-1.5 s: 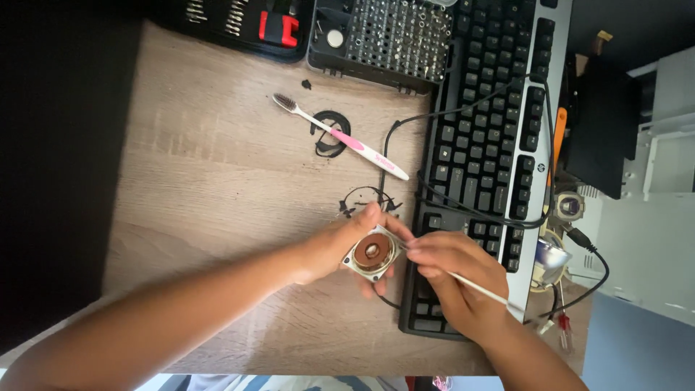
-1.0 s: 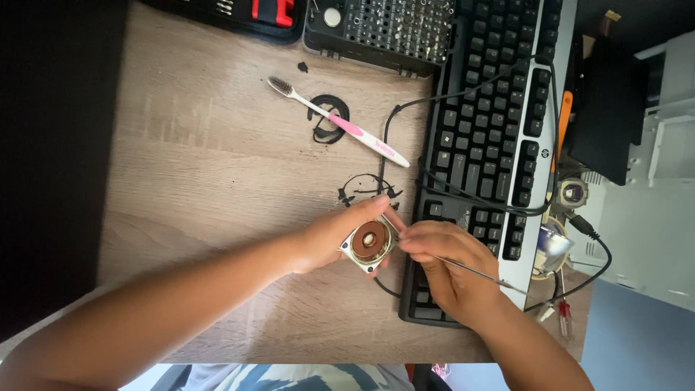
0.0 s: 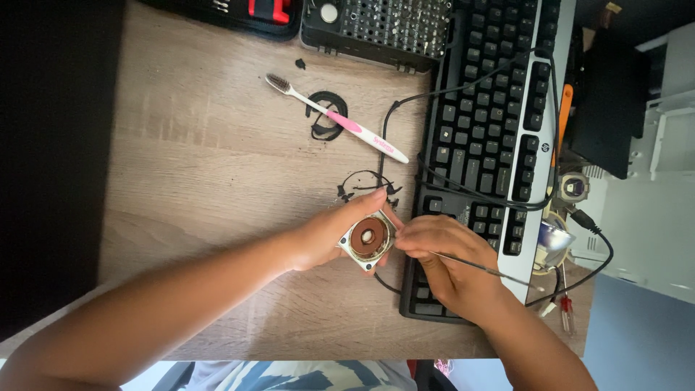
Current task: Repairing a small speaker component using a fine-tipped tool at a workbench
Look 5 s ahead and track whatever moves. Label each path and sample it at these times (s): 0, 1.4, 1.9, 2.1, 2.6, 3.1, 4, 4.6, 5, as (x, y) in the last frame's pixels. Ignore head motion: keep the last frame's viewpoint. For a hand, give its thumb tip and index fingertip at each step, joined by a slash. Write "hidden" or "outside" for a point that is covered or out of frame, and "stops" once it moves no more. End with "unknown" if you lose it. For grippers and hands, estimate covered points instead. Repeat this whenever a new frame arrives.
thin metal spudger tool: (460, 261) (459, 262) (460, 260) (461, 267) (461, 260) (459, 261) (456, 285) (451, 287) (449, 285)
left hand: (384, 191)/(401, 231) (379, 190)/(396, 226) (377, 188)/(400, 227) (377, 187)/(402, 228) (377, 186)/(403, 228) (376, 181)/(402, 225) (377, 186)/(405, 217) stops
right hand: (407, 240)/(399, 238) (400, 248)/(393, 248) (414, 250)/(398, 241) (410, 257)/(394, 253) (413, 252)/(400, 250) (414, 251)/(398, 240) (403, 262)/(392, 257) stops

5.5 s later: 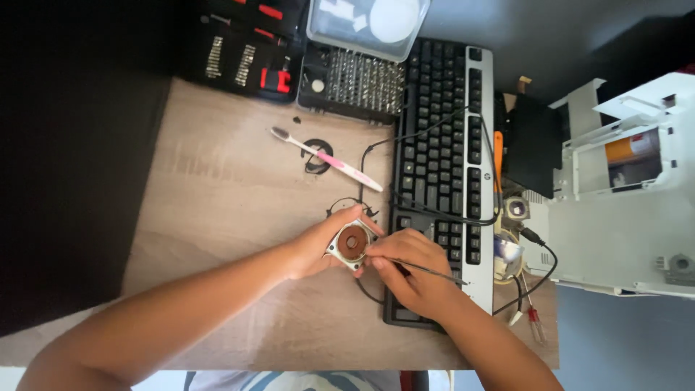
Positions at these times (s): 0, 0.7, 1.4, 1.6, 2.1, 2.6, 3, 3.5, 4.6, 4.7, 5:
right hand: (376, 256)/(367, 251) (375, 258)/(367, 253) (387, 247)/(377, 240) (386, 246)/(375, 239) (382, 246)/(371, 242) (384, 248)/(370, 243) (386, 255)/(372, 248) (390, 237)/(375, 238) (394, 249)/(378, 238) (394, 250)/(379, 238) (397, 248)/(389, 236)

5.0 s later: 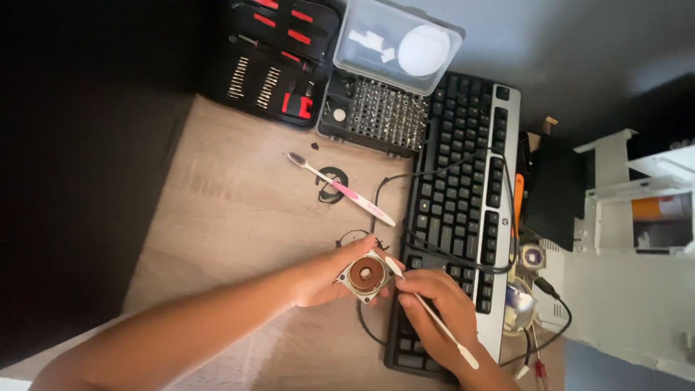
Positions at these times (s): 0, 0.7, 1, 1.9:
thin metal spudger tool: (431, 312) (428, 305) (424, 305) (417, 308)

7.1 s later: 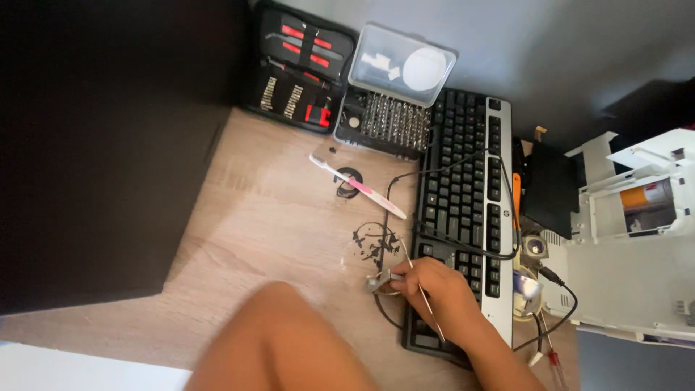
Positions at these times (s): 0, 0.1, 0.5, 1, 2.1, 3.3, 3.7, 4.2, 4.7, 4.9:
small square speaker with brown center: (381, 281) (381, 283) (392, 269) (378, 251) (353, 254) stops
thin metal spudger tool: (422, 292) (425, 295) (441, 275) (428, 269) (395, 274) (411, 280) (416, 279) (408, 279) stops
right hand: (396, 285)/(416, 295) (398, 284)/(416, 293) (409, 266)/(428, 270) (403, 268)/(411, 266) (390, 278)/(377, 267) (399, 280)/(390, 271) (407, 281)/(393, 270) (389, 281)/(386, 262) (387, 284)/(386, 263) (391, 287)/(388, 268)

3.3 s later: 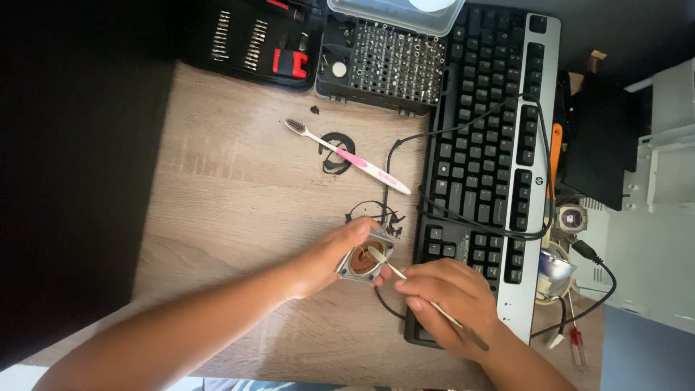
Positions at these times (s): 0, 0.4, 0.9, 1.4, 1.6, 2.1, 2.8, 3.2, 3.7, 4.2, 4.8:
small square speaker with brown center: (365, 257) (362, 257) (365, 253) (364, 253) (364, 252) (361, 253) (360, 254) (361, 255) (357, 244) stops
thin metal spudger tool: (428, 299) (435, 297) (424, 300) (424, 300) (429, 305) (424, 311) (420, 306) (418, 302) (488, 250) (552, 221) (411, 211)
left hand: (366, 225)/(384, 244) (364, 222)/(385, 250) (363, 219)/(384, 245) (362, 220)/(383, 245) (362, 219)/(382, 241) (361, 218)/(382, 243) (358, 215)/(382, 241) (361, 217)/(383, 242) (349, 205)/(383, 236) (348, 204)/(381, 229) (347, 203)/(381, 237)
right hand: (413, 298)/(402, 286) (423, 302)/(406, 281) (401, 303)/(396, 276) (398, 303)/(397, 276) (403, 310)/(400, 283) (398, 312)/(392, 294) (399, 317)/(391, 288) (399, 312)/(389, 281) (469, 250)/(464, 232) (552, 251)/(532, 210) (391, 223)/(388, 209)

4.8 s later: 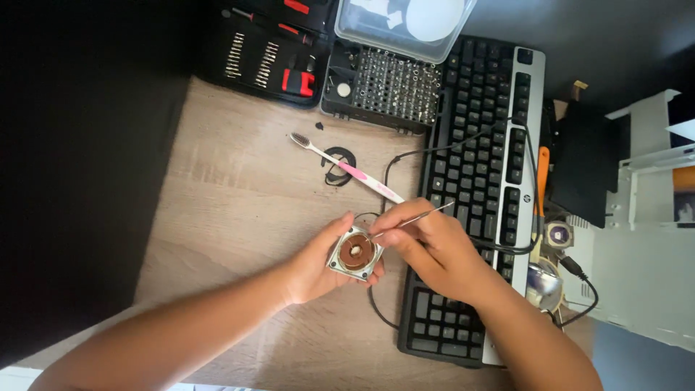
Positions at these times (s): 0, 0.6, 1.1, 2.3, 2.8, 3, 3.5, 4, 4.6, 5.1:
small square speaker with brown center: (355, 252) (356, 252) (356, 256) (366, 283) (369, 280) (367, 280) (368, 285) (369, 281) (368, 276) (364, 271)
black and silver wired keyboard: (478, 191) (478, 191) (478, 191) (488, 202) (677, 146) (681, 112) outside outside outside outside
left hand: (349, 213)/(380, 247) (352, 213)/(382, 243) (353, 220)/(376, 250) (379, 271)/(388, 269) (379, 266)/(385, 270) (378, 266)/(379, 269) (380, 268)/(379, 270) (381, 266)/(380, 269) (378, 262)/(382, 257) (368, 247)/(382, 259)
right hand: (392, 231)/(388, 218) (379, 241)/(370, 234) (641, 203)/(606, 233) (535, 121)/(539, 132) outside unknown

